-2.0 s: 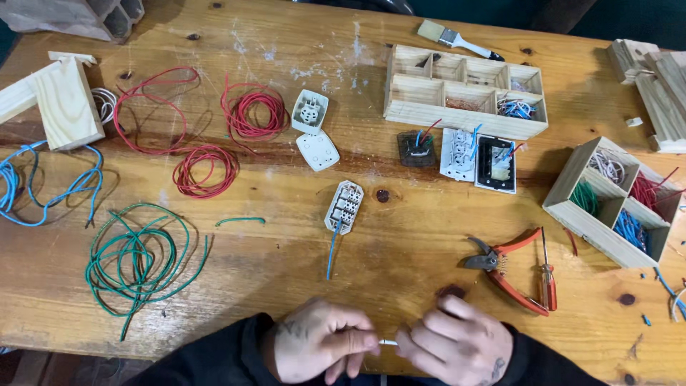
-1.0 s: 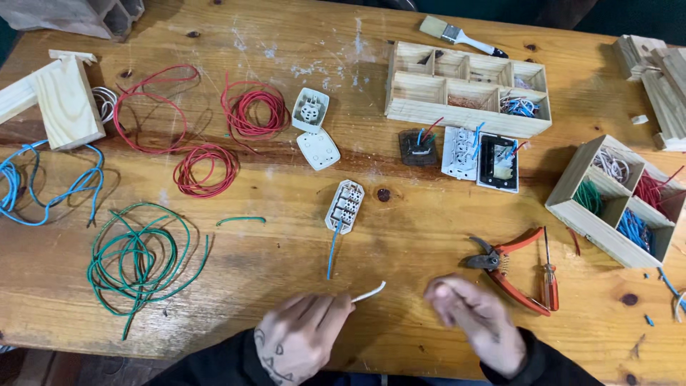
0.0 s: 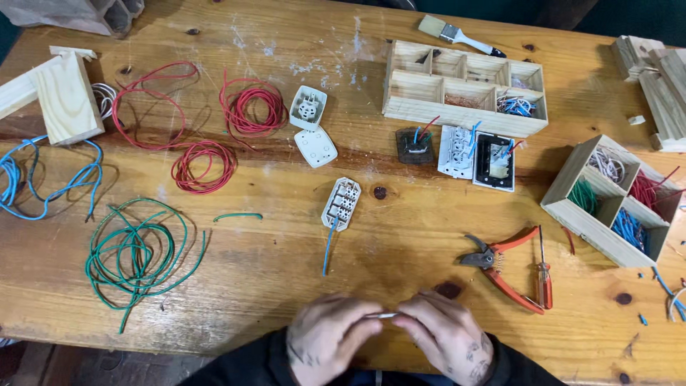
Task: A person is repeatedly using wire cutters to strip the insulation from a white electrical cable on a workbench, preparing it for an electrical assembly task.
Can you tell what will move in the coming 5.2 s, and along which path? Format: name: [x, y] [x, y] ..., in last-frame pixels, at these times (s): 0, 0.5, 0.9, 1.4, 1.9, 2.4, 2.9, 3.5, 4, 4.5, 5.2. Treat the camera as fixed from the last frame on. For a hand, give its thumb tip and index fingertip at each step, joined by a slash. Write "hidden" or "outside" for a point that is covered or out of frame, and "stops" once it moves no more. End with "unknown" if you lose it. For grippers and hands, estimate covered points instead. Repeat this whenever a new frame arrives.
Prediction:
short white wire: [382, 315] [383, 305] [383, 297] [397, 291] [408, 297] [407, 295] [407, 311] [409, 326] [409, 308] [403, 307] [408, 303]
orange-handled wire cutters: [498, 261] [498, 261] [505, 262] [441, 311] [431, 318] [430, 319] [432, 333] [433, 342] [432, 330] stops
left hand: [381, 324]/[379, 326] [383, 314]/[391, 307] [382, 300]/[395, 298] [398, 301]/[399, 303] [400, 308]/[411, 298] [396, 305]/[402, 305] [402, 317]/[394, 343] [400, 335]/[402, 354] [402, 319]/[406, 327] [401, 318]/[398, 303] [402, 311]/[401, 307]
right hand: [396, 324]/[396, 315] [469, 320]/[496, 251] [507, 286]/[511, 249] [426, 338]/[438, 293] [416, 341]/[425, 299] [415, 334]/[422, 299] [416, 345]/[418, 312] [414, 352]/[415, 319] [407, 351]/[416, 306] [422, 347]/[421, 307] [412, 339]/[420, 309]

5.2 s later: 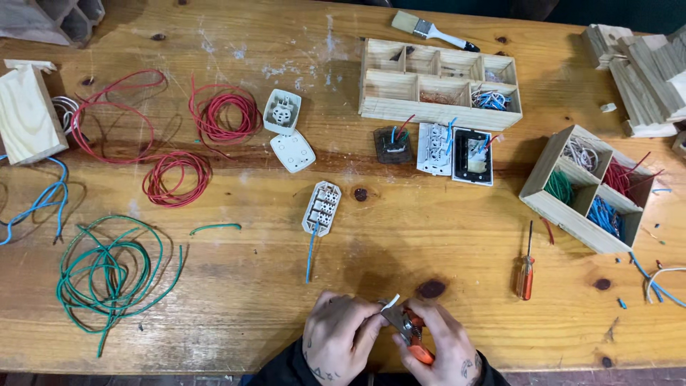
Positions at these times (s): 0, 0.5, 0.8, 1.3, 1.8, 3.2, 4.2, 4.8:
short white wire: [389, 305] [385, 303] [383, 306] [381, 314] [385, 320] [385, 318] [386, 306] [386, 314]
left hand: [383, 313]/[382, 309] [370, 312]/[376, 307] [373, 317]/[379, 316] [377, 316]/[376, 338] [377, 326]/[382, 340] [381, 326]/[385, 340] [381, 316]/[384, 318] [377, 320]/[380, 332]
right hand: [397, 338]/[404, 307] [396, 336]/[399, 304] [393, 338]/[399, 307] [393, 341]/[398, 309] [402, 344]/[402, 313] [411, 344]/[402, 316] [398, 342]/[402, 304] [411, 347]/[404, 310]

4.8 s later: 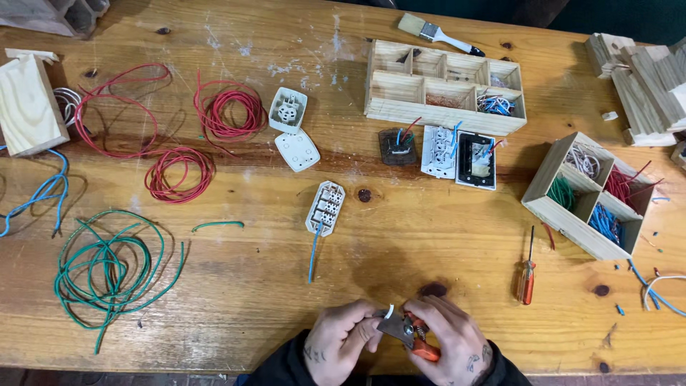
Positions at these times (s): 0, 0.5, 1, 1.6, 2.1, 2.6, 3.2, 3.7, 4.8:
short white wire: [388, 314] [387, 313] [378, 300] [374, 301] [384, 298] [381, 297] [381, 296] [384, 300] [420, 315]
orange-handled wire cutters: [414, 333] [413, 333] [425, 294] [428, 305] [405, 326] [401, 325] [399, 325] [401, 325] [482, 353]
left hand: [379, 319]/[382, 332] [381, 319]/[381, 338] [379, 307]/[374, 307] [382, 304]/[376, 303] [378, 306]/[376, 307] [372, 306]/[370, 306] [370, 308]/[369, 313] [369, 307]/[376, 307] [413, 321]/[413, 332]
right hand: [411, 347]/[406, 311] [400, 342]/[404, 305] [407, 309]/[423, 274] [415, 312]/[422, 279] [392, 334]/[401, 303] [386, 334]/[397, 301] [385, 337]/[396, 301] [388, 331]/[399, 301] [441, 353]/[447, 324]

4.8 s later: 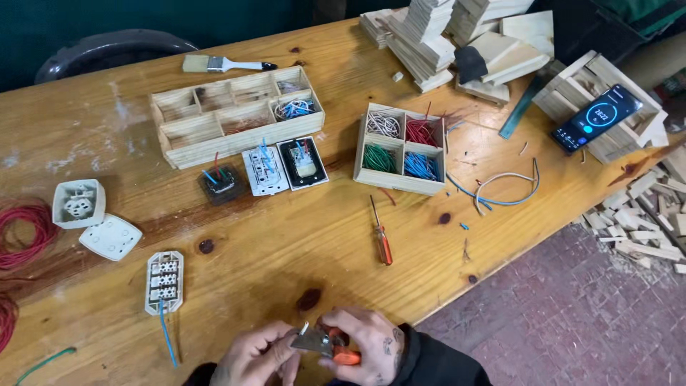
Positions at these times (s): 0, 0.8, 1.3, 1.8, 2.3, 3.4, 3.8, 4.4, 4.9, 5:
short white wire: [302, 330] [274, 324] [275, 342] [263, 351] [250, 339] [264, 355] [268, 367] [262, 338] [256, 327] [257, 328]
orange-handled wire cutters: [332, 345] [299, 344] [287, 363] [319, 292] [324, 262] [324, 262] [324, 262] [352, 248] [288, 340] [284, 342]
left hand: [294, 342]/[306, 348] [265, 339]/[274, 349] [270, 350]/[282, 363] [258, 350]/[276, 352] [244, 343]/[244, 337] [264, 358]/[259, 367] [271, 374]/[282, 383] [265, 349]/[265, 349] [258, 343]/[251, 340] [258, 342]/[254, 341]
right hand: [321, 359]/[320, 328] [298, 354]/[295, 322] [288, 369]/[283, 344] [324, 307]/[321, 268] [321, 305]/[318, 307] [266, 359]/[269, 343] [278, 360]/[273, 335] [364, 257]/[354, 235] [309, 349]/[294, 312] [305, 351]/[291, 314]

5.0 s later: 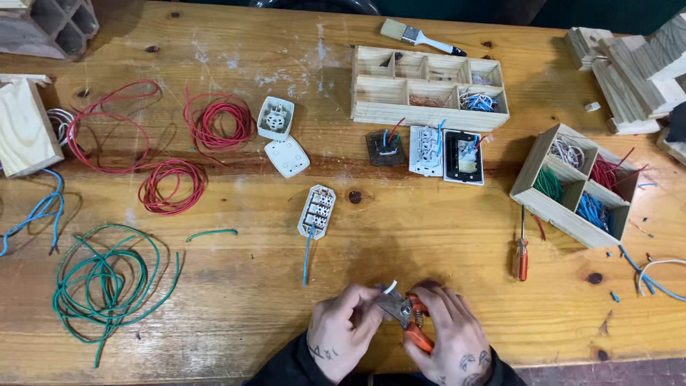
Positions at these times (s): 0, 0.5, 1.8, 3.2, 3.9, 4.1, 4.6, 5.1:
short white wire: [387, 289] [386, 290] [388, 291] [396, 317] [385, 296] [396, 297] [390, 310] hidden
orange-handled wire cutters: [412, 315] [409, 315] [413, 319] [421, 336] [475, 263] stops
left hand: [384, 302]/[380, 300] [376, 304]/[377, 299] [383, 313]/[381, 310] [388, 326]/[391, 338] [384, 298]/[384, 295] [386, 298]/[388, 293] [378, 314]/[384, 307] outside
right hand: [409, 331]/[412, 292] [402, 329]/[406, 293] [410, 332]/[412, 297] [411, 342]/[412, 312] [456, 279]/[472, 249] [438, 301]/[413, 316] [399, 313]/[393, 331] [386, 384]/[395, 383]

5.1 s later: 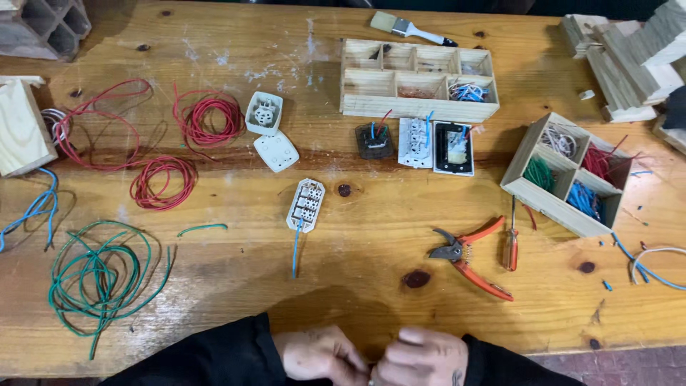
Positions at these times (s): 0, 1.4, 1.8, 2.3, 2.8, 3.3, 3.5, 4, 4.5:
short white wire: hidden hidden hidden [381, 330] [379, 312] [367, 309] [366, 301] [366, 308] [377, 298]
orange-handled wire cutters: [465, 253] [465, 253] [465, 253] [465, 253] [465, 253] [472, 256] [474, 254] [418, 322] [404, 323]
left hand: [364, 381]/outside [379, 363]/[366, 358] [368, 325]/[361, 326] [376, 333]/[366, 341] [379, 312]/[390, 328] [365, 303]/[388, 307] [363, 299]/[381, 302] [367, 312]/[381, 322] [369, 307]/[377, 304]
right hand: [377, 372]/[387, 371] [412, 384]/[392, 369] [382, 344]/[384, 354] [378, 336]/[390, 326] [394, 307]/[391, 302] [470, 287]/[482, 232] [478, 264]/[476, 242] [415, 325]/[419, 292] [402, 329]/[401, 294]

